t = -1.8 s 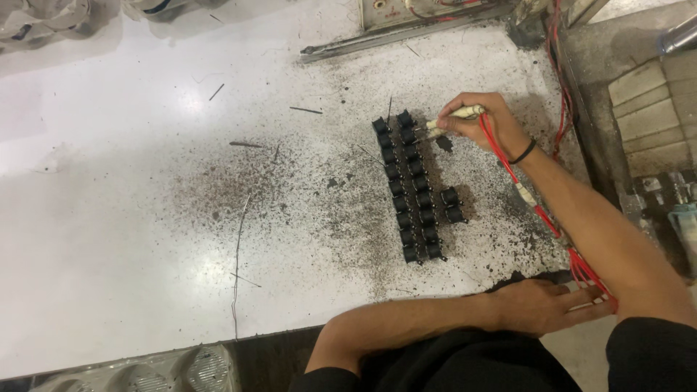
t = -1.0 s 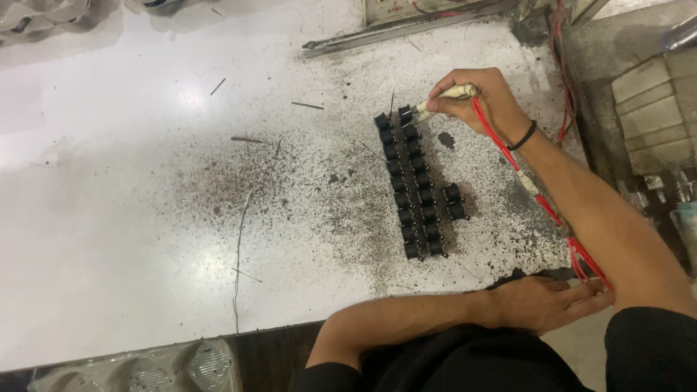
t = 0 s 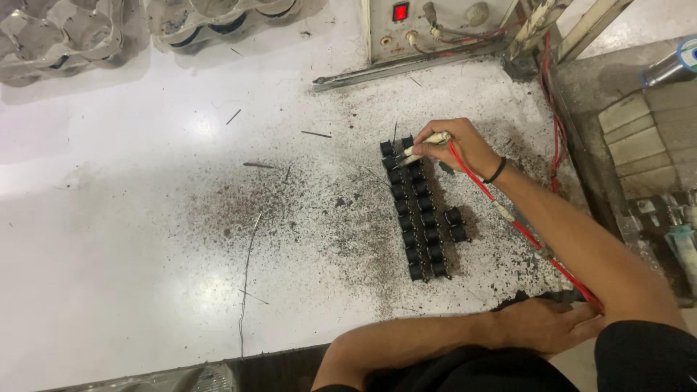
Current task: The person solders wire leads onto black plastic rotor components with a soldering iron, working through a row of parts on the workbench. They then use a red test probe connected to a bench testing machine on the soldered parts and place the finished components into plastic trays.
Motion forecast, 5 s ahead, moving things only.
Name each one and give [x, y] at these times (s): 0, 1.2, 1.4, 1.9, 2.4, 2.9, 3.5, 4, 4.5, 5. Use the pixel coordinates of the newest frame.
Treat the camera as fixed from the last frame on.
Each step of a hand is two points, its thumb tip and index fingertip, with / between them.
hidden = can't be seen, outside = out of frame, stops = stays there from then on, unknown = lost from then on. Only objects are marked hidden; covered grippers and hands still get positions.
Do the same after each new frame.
test probe with red leads: [429, 143] [436, 163] [450, 173] [438, 179] [444, 189] [457, 205] [454, 218] [452, 228] [457, 246] [476, 256]
left hand: [571, 336]/[610, 318] [566, 342]/[623, 331] [564, 342]/[622, 337] [564, 338]/[623, 340] [565, 339]/[621, 353] [554, 330]/[624, 359] [577, 341]/[623, 358] [591, 361]/[603, 337] [596, 360]/[595, 335] [599, 361]/[599, 345]
right hand: [412, 151]/[413, 145] [423, 173]/[424, 166] [435, 182]/[436, 174] [424, 189]/[424, 181] [430, 200]/[429, 192] [444, 214]/[442, 205] [442, 227]/[441, 217] [437, 238]/[437, 228] [445, 258]/[444, 246] [461, 268]/[457, 254]

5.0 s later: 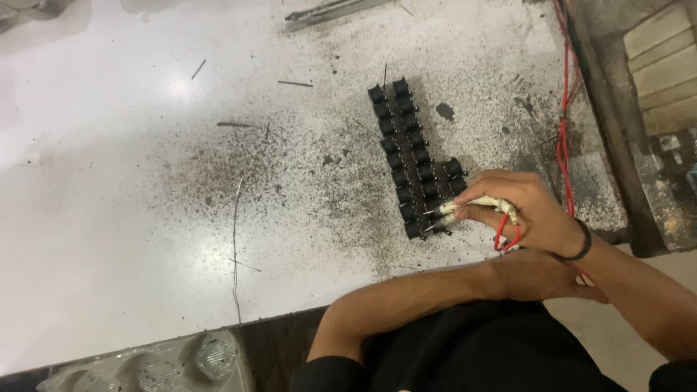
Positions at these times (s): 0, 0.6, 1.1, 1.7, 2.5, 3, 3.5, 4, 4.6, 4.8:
test probe with red leads: [477, 205] [459, 213] [670, 93] [557, 166] hidden hidden hidden hidden hidden hidden
bunch of small black coils: [381, 110] [381, 110] [381, 110] [381, 110] [381, 110] [381, 110] [384, 106] [368, 104] [306, 80] [280, 75]
left hand: [603, 303]/[603, 286] [598, 300]/[598, 283] [585, 293]/[603, 287] [602, 210]/[598, 198] [314, 279]/[303, 265] [314, 283]/[307, 263] [241, 330]/[217, 338] [235, 336]/[227, 335] [149, 101]/[104, 74] [93, 26]/outside
right hand: [460, 219]/[457, 204] [446, 227]/[446, 214] [645, 116]/[646, 97] [556, 244]/[542, 192] outside [512, 97]/[465, 110] [394, 113]/[371, 119] [379, 117]/[359, 114] [320, 91]/[306, 78] [298, 89]/[282, 74]

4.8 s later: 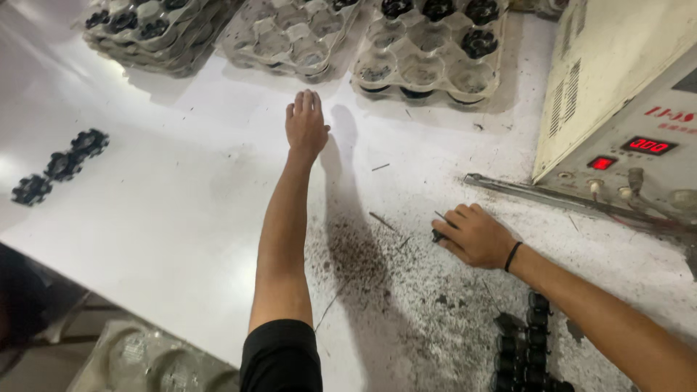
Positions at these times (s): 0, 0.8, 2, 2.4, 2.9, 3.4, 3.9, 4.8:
clear plastic tray: [292, 28] [304, 17] [314, 183] stops
bunch of small black coils: [441, 232] [436, 227] [394, 266] stops
bunch of small black coils: [506, 342] [506, 342] [506, 342] [508, 356] [328, 272] [326, 266] stops
bunch of small black coils: outside outside outside outside outside [271, 288] stops
bunch of small black coils: [537, 316] [537, 316] [537, 316] [537, 316] [537, 316] [550, 315] [370, 207] [368, 196]
bunch of small black coils: [535, 368] [535, 368] [535, 368] [535, 368] [535, 368] [535, 368] [496, 327] [435, 262]
left hand: [331, 124]/[315, 81] [315, 90]/[318, 83] outside/[459, 362] outside outside/[509, 388] [296, 286]/[270, 276] outside outside
right hand: [443, 244]/[438, 225] [434, 240]/[432, 222] [422, 277]/[402, 263] [517, 370]/[496, 355] [352, 286]/[322, 275] [562, 332]/[531, 315] [382, 220]/[361, 208] [445, 285]/[425, 275]

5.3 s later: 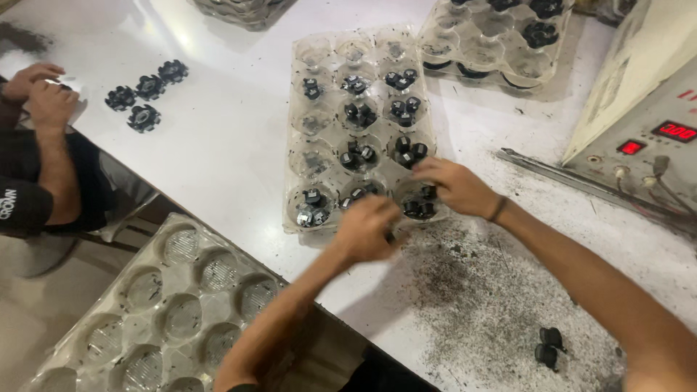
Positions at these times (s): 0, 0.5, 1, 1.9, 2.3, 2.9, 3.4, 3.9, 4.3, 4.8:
clear plastic tray: [363, 125] [363, 125] [363, 125] [359, 123] [353, 110] [358, 13] [353, 33] stops
bunch of small black coils: [387, 231] [309, 161] [302, 151] [302, 151] [302, 151] [302, 151] [302, 151] [302, 151] hidden hidden
pair of small black coils: [548, 346] [551, 351] [371, 147] [312, 107] [312, 107] [312, 107] [312, 107] hidden hidden hidden
round black rotor: [172, 72] [172, 72] [172, 72] [172, 72] [172, 72] [172, 72] [172, 72] [172, 72] [172, 72] [498, 177]
round black rotor: [121, 98] [121, 98] [121, 98] [121, 98] [121, 98] [121, 98] [121, 98] [121, 98] [121, 98] [280, 159]
round black rotor: [143, 118] [143, 118] [143, 118] [143, 118] [143, 118] [143, 118] [143, 118] [143, 118] [143, 118] [249, 179]
thin solder wire: [333, 264] [333, 264] hidden hidden hidden hidden hidden [337, 205] [375, 273] [375, 273]
left hand: [409, 239]/[389, 230] [326, 168]/[317, 148] [326, 224]/[324, 201] [387, 224]/[404, 200] [359, 193]/[372, 176] [334, 52]/[330, 21] [373, 89]/[345, 68] [349, 244]/[325, 213] [356, 235]/[324, 202] [301, 172]/[267, 150]
right hand: [437, 186]/[416, 182] [534, 365]/[533, 345] [364, 156]/[377, 146] [483, 191]/[485, 170] [483, 190]/[488, 171] [474, 189]/[482, 165] [478, 188]/[486, 166] [479, 199]/[491, 178] [472, 226]/[484, 189] [460, 200]/[476, 166]

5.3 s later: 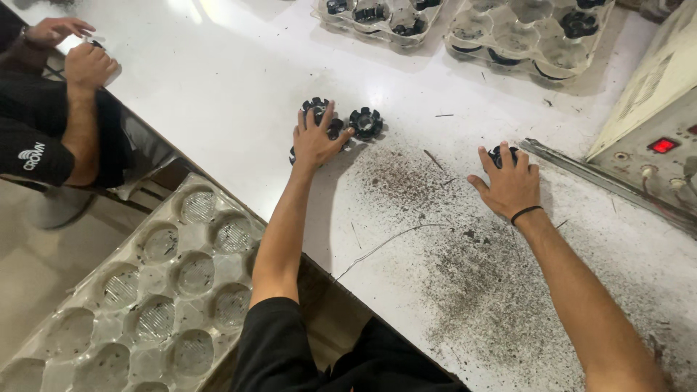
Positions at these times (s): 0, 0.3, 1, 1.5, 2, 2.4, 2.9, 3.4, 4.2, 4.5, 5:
round black rotor: [502, 159] [506, 168] [598, 308] [601, 270] [618, 260] [627, 246] stops
round black rotor: [366, 122] [395, 119] [562, 239] [583, 340] [602, 314] [623, 290] [619, 288] [630, 291] [617, 294] stops
round black rotor: [330, 130] [377, 137] [426, 179] [474, 221] [474, 221] [474, 221] [474, 221] [474, 221] [535, 388] outside [573, 388]
round black rotor: [302, 155] [340, 154] [436, 206] [436, 206] [436, 206] [436, 206] [436, 206] [436, 206] [436, 206] [436, 206] [443, 208]
round black rotor: [317, 112] [362, 113] [504, 192] [507, 194] [507, 194] [507, 194] [566, 316] [588, 349] [589, 332] [596, 335] [594, 337]
left hand: [360, 130]/[336, 96] [399, 143]/[391, 116] [511, 253]/[533, 228] [554, 354]/[563, 331] [600, 281]/[613, 261] [586, 252]/[609, 221] [545, 330]/[548, 312] [589, 301]/[609, 281] [506, 391]/[528, 384] [557, 354]/[583, 336] [456, 229]/[447, 207]
right hand: [469, 178]/[480, 150] [480, 189]/[487, 160] [571, 330]/[603, 317] [576, 275]/[601, 285] [559, 340]/[585, 326] [580, 309]/[608, 298] [588, 308]/[603, 298] [562, 360]/[583, 351] [579, 365]/[591, 346] outside outside

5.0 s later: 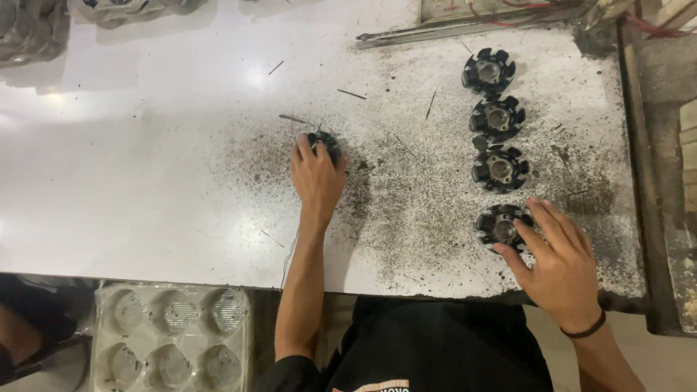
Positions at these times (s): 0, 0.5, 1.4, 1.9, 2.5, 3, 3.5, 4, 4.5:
round black rotor: [320, 150] [417, 182] stops
soldering iron with cream handle: outside outside outside [639, 321] [560, 280] [598, 320] [582, 309] [616, 296] [612, 238]
thin solder wire: [288, 259] [288, 259] [348, 186] [539, 292] [509, 248] [488, 217] [484, 222] [477, 217] [472, 160]
left hand: [347, 160]/[325, 146] [409, 212]/[411, 179] [326, 187]/[325, 187] [490, 282]/[502, 279] [547, 290]/[554, 293] [470, 233]/[488, 224] [481, 242]/[485, 236] [470, 235]/[481, 226] [473, 188]/[485, 172]
right hand: [497, 249]/[518, 226] [496, 262]/[507, 242] outside [618, 326]/[649, 326] [534, 328]/[563, 285] [589, 323]/[589, 304] [565, 297]/[577, 287] [604, 289]/[601, 274] [617, 247]/[621, 225]

